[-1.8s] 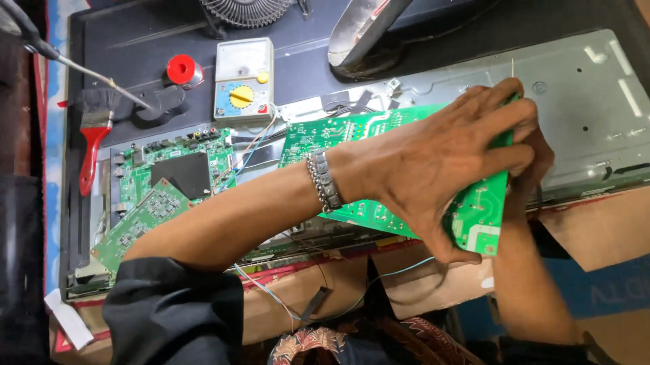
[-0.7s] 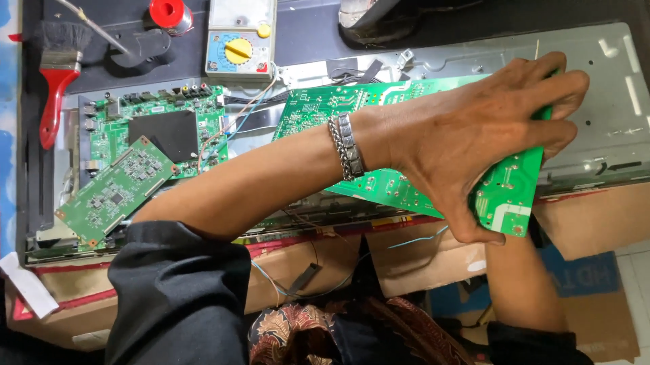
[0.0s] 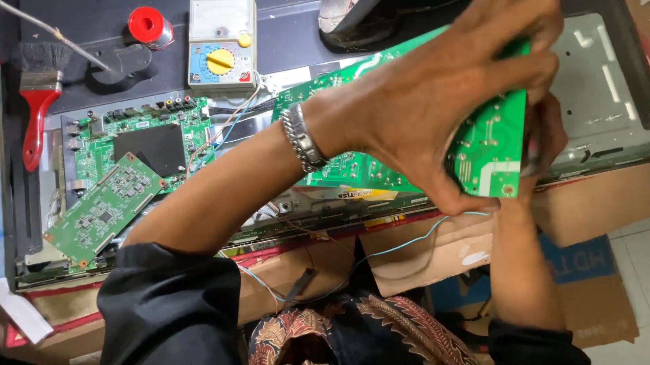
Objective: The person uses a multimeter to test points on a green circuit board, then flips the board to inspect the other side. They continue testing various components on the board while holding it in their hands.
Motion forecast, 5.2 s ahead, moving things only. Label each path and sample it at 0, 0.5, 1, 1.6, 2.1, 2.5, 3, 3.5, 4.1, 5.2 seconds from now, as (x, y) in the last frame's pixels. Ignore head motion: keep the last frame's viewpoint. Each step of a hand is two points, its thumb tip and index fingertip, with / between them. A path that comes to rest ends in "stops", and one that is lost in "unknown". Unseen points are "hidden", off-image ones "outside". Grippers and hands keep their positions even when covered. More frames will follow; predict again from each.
green and yellow power supply circuit board: (406, 122) (399, 133) (394, 140) (387, 112) (332, 10) (313, 47) (312, 59) (302, 62) (291, 76) (302, 83)
red and grey multimeter probe: (552, 100) (580, 134) (562, 174) (547, 111) (541, 73) (469, 86) (462, 94) (457, 97) (454, 91) (467, 91)
right hand: (530, 99)/(520, 89) (579, 106)/(588, 96) (546, 139)/(502, 136) (508, 91)/(504, 70) (485, 48)/(473, 61) (437, 56)/(440, 81) (424, 69)/(425, 98) (418, 76)/(419, 104) (414, 73)/(419, 104) (422, 72)/(421, 97)

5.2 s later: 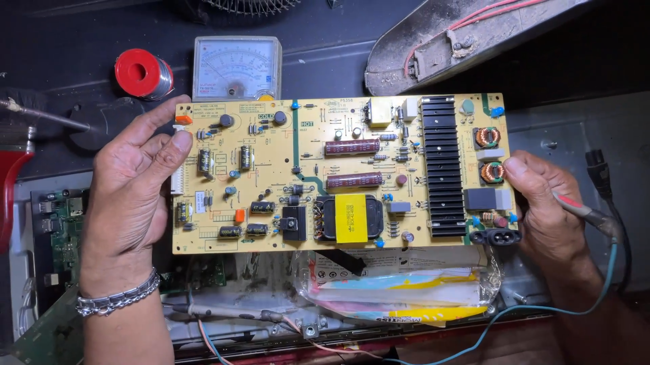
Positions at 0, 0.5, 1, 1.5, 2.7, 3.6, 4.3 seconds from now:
green and yellow power supply circuit board: (343, 172) (339, 163) (353, 148) (353, 135) (355, 131) (357, 134) (348, 141)
red and grey multimeter probe: (579, 208) (558, 208) (561, 211) (562, 205) (564, 207) (559, 207) (546, 203)
left hand: (185, 140)/(183, 98) (183, 136)/(167, 86) (175, 133)/(169, 92) (178, 138)/(177, 104) (178, 135)/(174, 100) (181, 129)/(183, 99) (177, 130)/(179, 99)
right hand: (508, 162)/(500, 194) (499, 163)/(500, 203) (516, 162)/(510, 190) (527, 152)/(524, 179) (533, 156)/(528, 180) (522, 153)/(516, 176) (512, 154)/(508, 185)

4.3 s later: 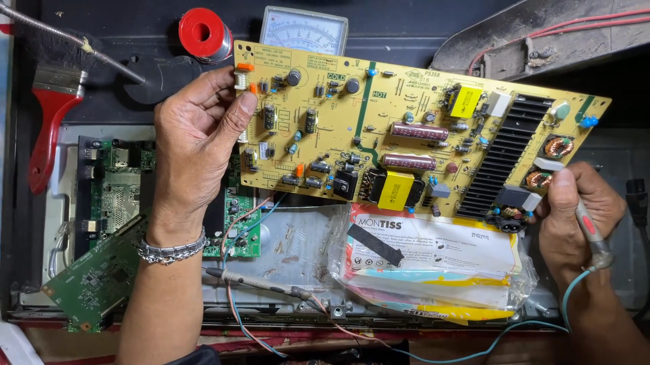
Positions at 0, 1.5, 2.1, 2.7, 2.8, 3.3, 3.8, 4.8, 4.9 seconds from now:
green and yellow power supply circuit board: (408, 136) (421, 141) (416, 137) (406, 140) (407, 141) (422, 138) (418, 138) (398, 135) (410, 136)
red and grey multimeter probe: (589, 225) (580, 231) (577, 228) (570, 232) (570, 231) (570, 231) (570, 229) stops
left hand: (255, 99)/(257, 68) (380, 129)/(381, 61) (395, 142)/(386, 57) (426, 168)/(432, 91) (431, 163)/(444, 137) (441, 165)/(449, 157) (434, 165)/(443, 157) (343, 140)/(303, 68) (321, 139)/(271, 73)
right hand: (562, 172)/(550, 202) (568, 177)/(559, 189) (560, 175)/(553, 191) (562, 179)/(553, 192) (561, 178)/(552, 191) (562, 180)/(554, 191) (562, 179)/(552, 189) (567, 174)/(558, 186) (566, 172)/(558, 187)

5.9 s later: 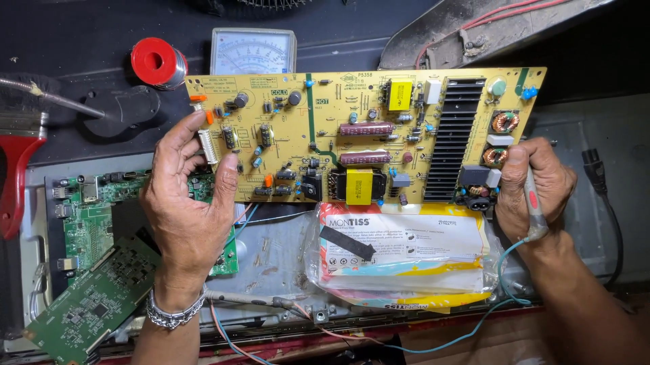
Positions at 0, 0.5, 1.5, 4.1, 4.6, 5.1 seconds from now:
green and yellow power supply circuit board: (362, 138) (357, 140) (354, 182) (341, 188) (341, 186) (377, 176)
red and grey multimeter probe: (532, 199) (532, 195) (526, 302) (456, 357) (458, 355) (549, 330)
left hand: (230, 156)/(198, 118) (218, 158)/(193, 124) (230, 107)/(211, 73) unknown
right hand: (516, 153)/(511, 166) (513, 151)/(508, 168) (485, 258)/(484, 278) (426, 319)/(429, 316) (430, 318)/(430, 314) (506, 297)/(530, 320)

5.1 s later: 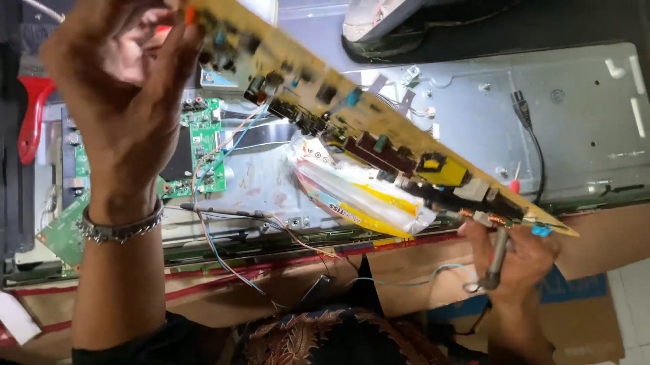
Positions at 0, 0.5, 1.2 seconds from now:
green and yellow power supply circuit board: (361, 122) (351, 157) (351, 158)
red and grey multimeter probe: (503, 238) (514, 137) (493, 144)
right hand: (469, 215)/(489, 234) (498, 123)/(487, 126) (481, 140)/(471, 136)

